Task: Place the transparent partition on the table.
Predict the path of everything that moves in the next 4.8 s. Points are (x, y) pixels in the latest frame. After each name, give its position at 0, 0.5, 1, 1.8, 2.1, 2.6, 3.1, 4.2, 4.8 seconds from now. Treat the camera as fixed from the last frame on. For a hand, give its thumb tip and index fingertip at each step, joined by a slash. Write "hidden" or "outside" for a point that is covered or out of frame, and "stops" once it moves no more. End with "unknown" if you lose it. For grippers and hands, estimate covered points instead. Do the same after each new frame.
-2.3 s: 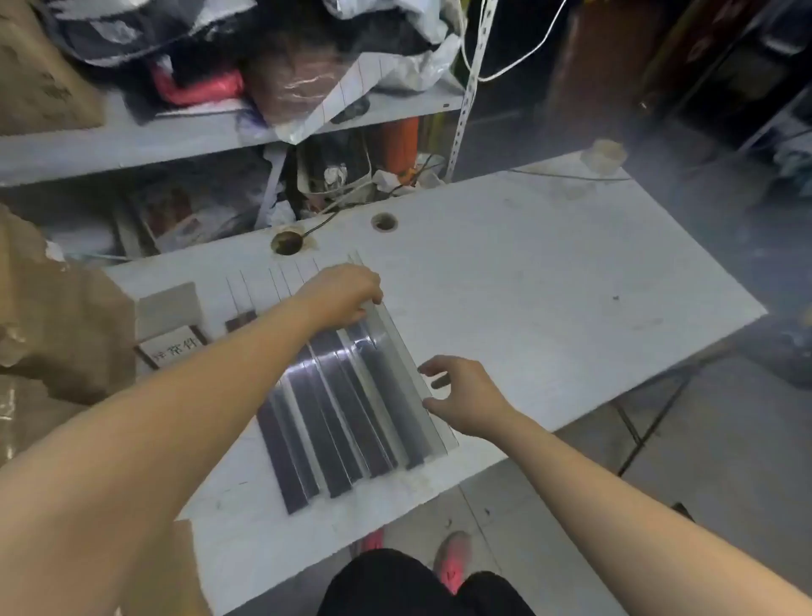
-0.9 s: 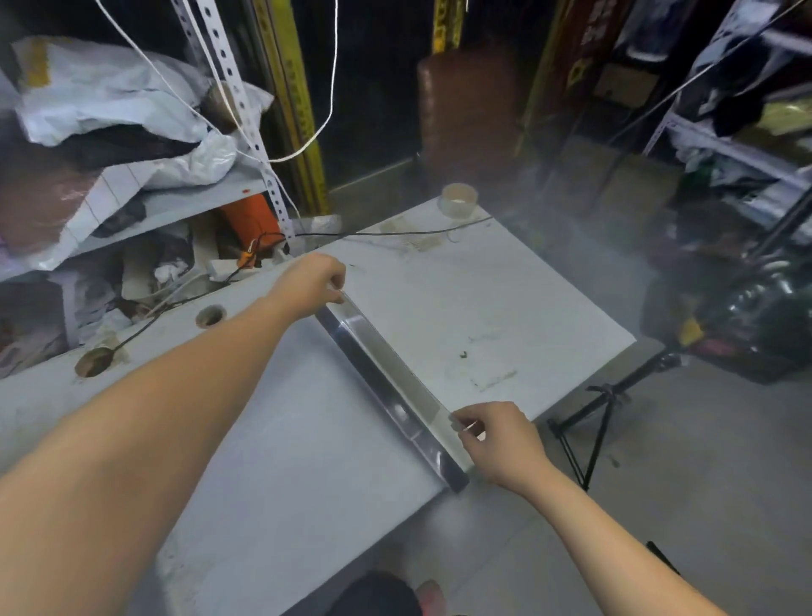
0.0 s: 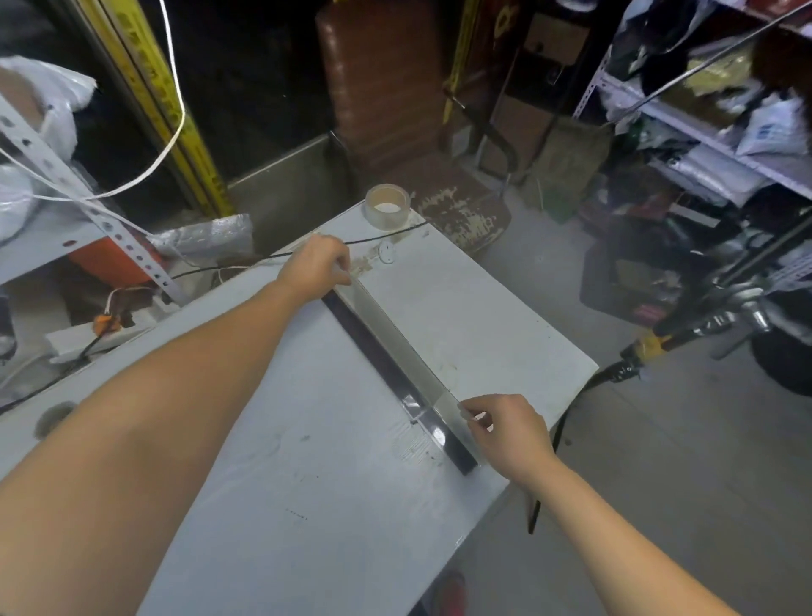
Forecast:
transparent partition with black strip: (403, 368) (403, 362) (404, 358) stops
left hand: (348, 281)/(341, 272) (351, 277)/(345, 265) (349, 278)/(345, 264) (302, 317)/(284, 289) (210, 473)/(162, 431) outside outside outside outside
right hand: (466, 412)/(458, 425) (483, 410)/(468, 413) (488, 405)/(468, 395) (452, 412)/(438, 369) (389, 486)/(369, 431) outside outside outside outside

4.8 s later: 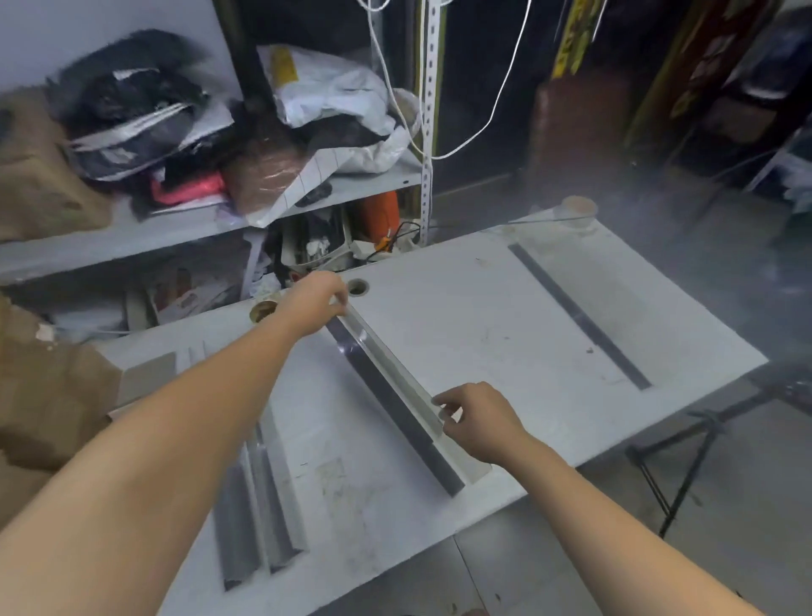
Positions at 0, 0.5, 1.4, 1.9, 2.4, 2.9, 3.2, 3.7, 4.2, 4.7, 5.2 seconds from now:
transparent partition with black strip: (400, 391) (490, 366) (520, 342) (521, 342) (515, 340) stops
transparent partition with black strip: (273, 476) (273, 476) (273, 476) (273, 476) (273, 476) (273, 476) (273, 476) (273, 476) (277, 464) (281, 456) (328, 431)
left hand: (345, 308)/(343, 304) (448, 274)/(447, 266) (483, 257)/(482, 252) (481, 256)/(485, 249) (471, 264)/(469, 244) (408, 342)/(390, 311) (319, 404)/(299, 373) (198, 435)/(210, 413) (216, 395)/(235, 389) (233, 390)/(238, 384) (266, 347)/(264, 337)
right hand: (448, 413)/(434, 410) (554, 388)/(534, 378) (585, 375)/(565, 365) (584, 371)/(568, 356) (581, 365)/(572, 340) (506, 381)/(491, 340) (430, 391)/(414, 352) (300, 429)/(297, 393) (260, 461)/(269, 428) (279, 470)/(279, 446) (364, 452)/(354, 435)

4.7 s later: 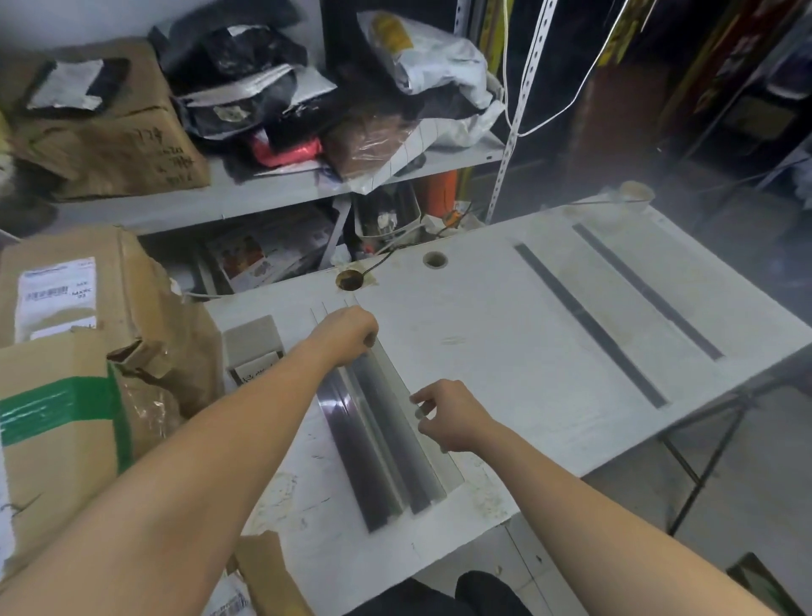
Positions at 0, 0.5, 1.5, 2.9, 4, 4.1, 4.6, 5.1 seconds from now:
transparent partition with black strip: (400, 413) (453, 388) (530, 347) (522, 345) stops
left hand: (364, 347)/(368, 342) (401, 305)/(399, 296) (494, 264)/(490, 254) (469, 271)/(468, 252) (350, 439)/(331, 401) (342, 432)/(328, 397) (327, 368)/(343, 351) (322, 351)/(329, 348)
right hand: (430, 418)/(417, 398) (513, 401)/(492, 388) (594, 382)/(567, 374) (569, 364)/(558, 340) (430, 435)/(409, 392) (418, 437)/(399, 397) (380, 431)/(384, 401) (383, 434)/(380, 409)

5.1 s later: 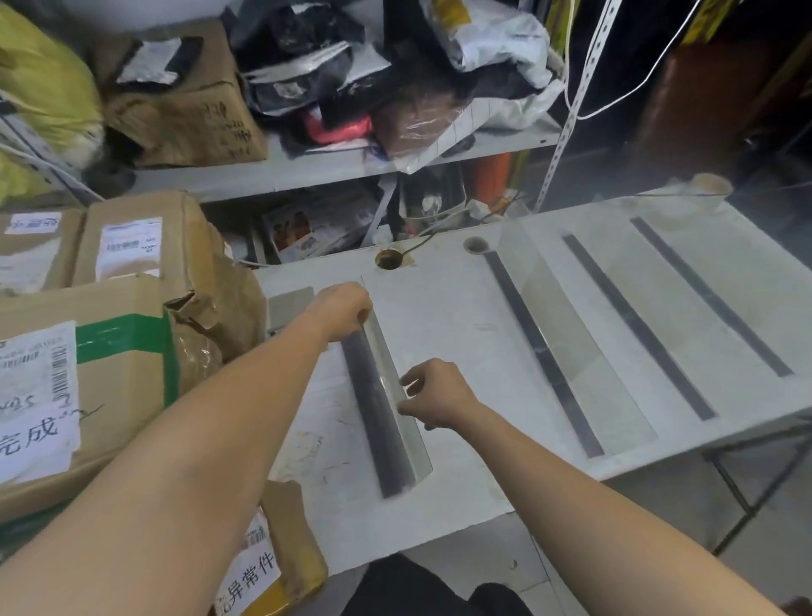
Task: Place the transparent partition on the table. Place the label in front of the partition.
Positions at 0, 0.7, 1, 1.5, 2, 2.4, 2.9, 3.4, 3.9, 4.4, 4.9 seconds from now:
transparent partition with black strip: (383, 396) (419, 381) (453, 387) (457, 386) (453, 376) (456, 379) stops
left hand: (354, 322)/(361, 320) (372, 285)/(373, 279) (410, 283)/(405, 276) (433, 279)/(433, 269) (428, 269)/(428, 261) (431, 270)/(436, 255) (429, 269)/(427, 254) (390, 294)/(374, 269) (320, 368)/(310, 353) (290, 342)/(291, 324) (304, 336)/(304, 328)
right hand: (404, 406)/(404, 383) (466, 407)/(459, 406) (521, 428)/(512, 430) (511, 435)/(492, 419) (499, 421)/(482, 407) (494, 423)/(484, 407) (489, 418)/(491, 391) (493, 397)/(484, 355) (429, 364)/(410, 326) (372, 329)/(360, 312) (354, 327)/(343, 316)

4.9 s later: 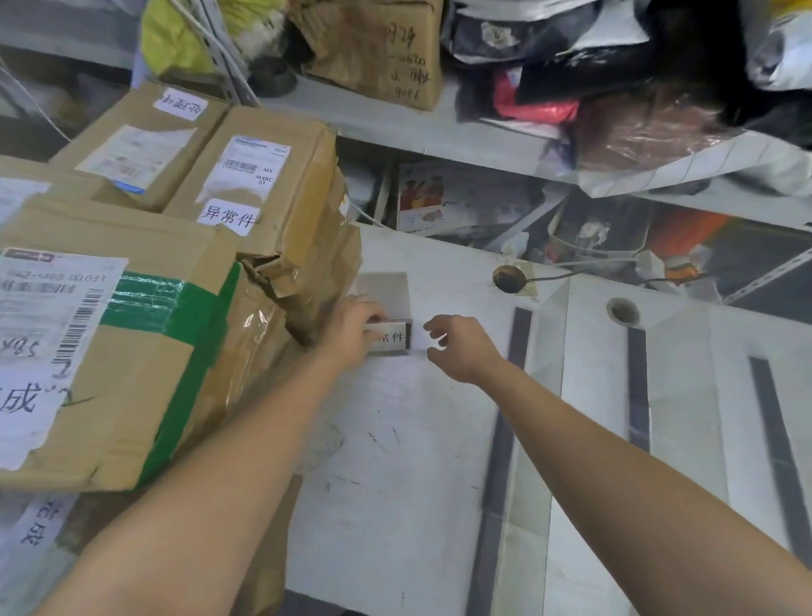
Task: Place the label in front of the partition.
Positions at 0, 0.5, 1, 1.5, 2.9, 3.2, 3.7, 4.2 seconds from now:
label holder reading 异常件: (386, 335) (373, 327) (386, 305) (433, 297) (429, 255) (467, 267) outside outside
label holder reading 待处理: hidden hidden (405, 326) (474, 317) (465, 322) stops
left hand: (376, 332)/(380, 323) (360, 321)/(368, 311) (378, 303)/(380, 283) (423, 289)/(429, 261) (423, 257)/(430, 239) (456, 262)/(463, 243) (802, 412)/outside outside
right hand: (432, 348)/(427, 327) (402, 340)/(399, 317) (420, 318)/(420, 303) (499, 313)/(498, 295) (481, 319)/(483, 307) (521, 304)/(527, 279) outside outside

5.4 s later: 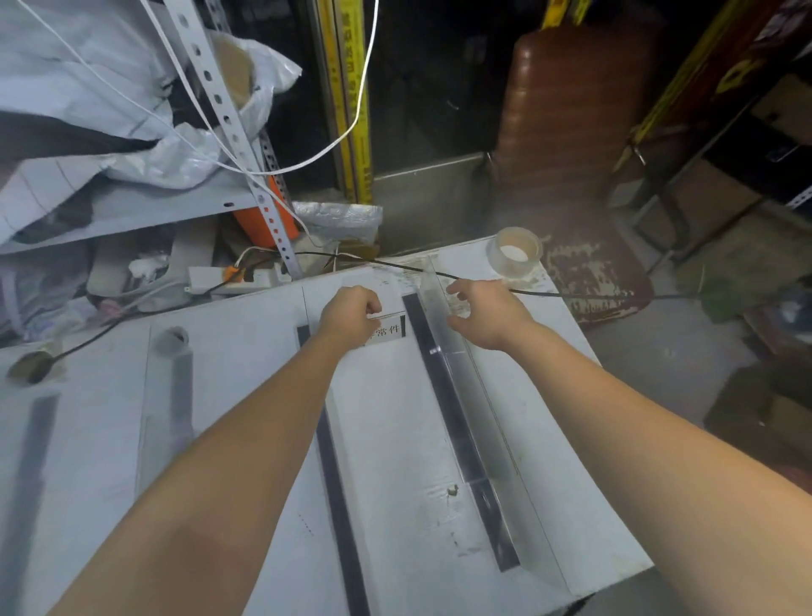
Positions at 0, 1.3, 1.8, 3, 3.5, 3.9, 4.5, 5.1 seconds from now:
label holder reading 已完成: outside outside outside outside outside outside outside (160, 401)
label holder reading 处理中: hidden hidden hidden hidden hidden outside outside (13, 422)
left hand: (377, 325)/(376, 312) outside outside outside outside outside outside outside
right hand: (452, 314)/(449, 287) outside outside outside outside outside outside (166, 398)/(152, 398)

